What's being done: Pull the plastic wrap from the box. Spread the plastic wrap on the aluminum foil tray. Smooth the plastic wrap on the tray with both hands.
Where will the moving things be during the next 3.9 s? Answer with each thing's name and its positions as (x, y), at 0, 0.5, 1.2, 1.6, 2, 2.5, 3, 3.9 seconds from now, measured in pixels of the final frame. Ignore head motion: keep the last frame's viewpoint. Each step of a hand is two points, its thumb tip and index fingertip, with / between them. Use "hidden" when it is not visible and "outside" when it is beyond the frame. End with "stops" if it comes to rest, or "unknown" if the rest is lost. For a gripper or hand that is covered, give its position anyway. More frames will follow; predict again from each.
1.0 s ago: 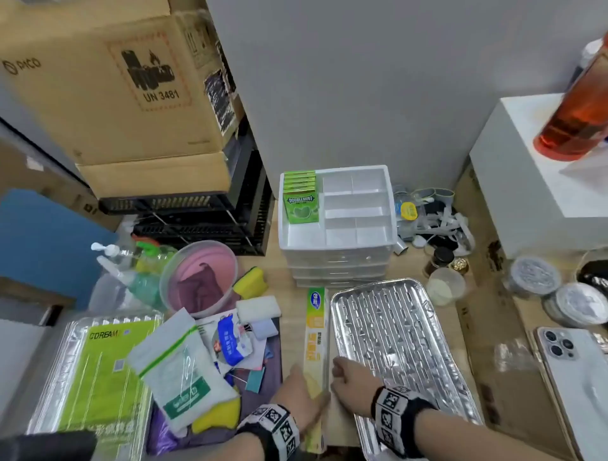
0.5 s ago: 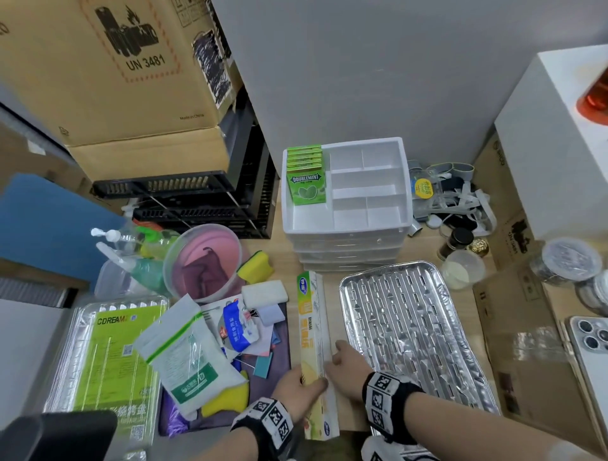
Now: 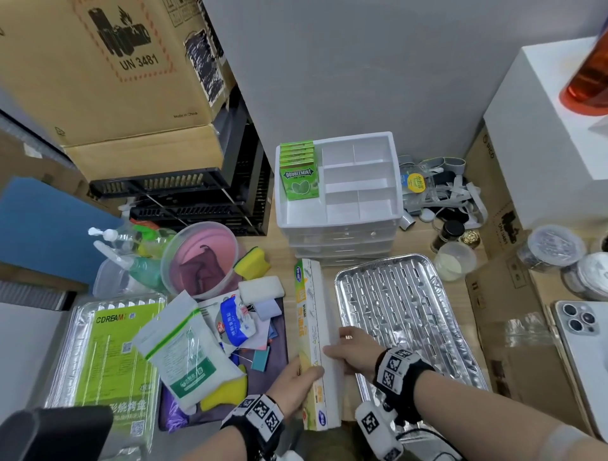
long yellow plastic wrap box: (311, 342) (317, 343) (306, 337) (309, 336) (305, 335) (302, 330) stops
translucent plastic wrap sheet: (327, 340) (342, 340) (364, 339) (383, 340) (396, 344) (399, 341) (389, 343) (389, 343)
left hand: (326, 373)/(321, 363) (334, 363)/(325, 365) (321, 365)/(305, 366) (335, 366)/(307, 370) (353, 357)/(342, 338) (385, 375)/(378, 327) (381, 389)/(371, 325) (385, 352)/(358, 310)
right hand: (321, 352)/(332, 339) (350, 343)/(355, 349) (413, 336)/(411, 342) (433, 339)/(436, 351) (452, 341)/(450, 338) (448, 347)/(451, 319) (385, 321)/(390, 292) (383, 326)/(388, 296)

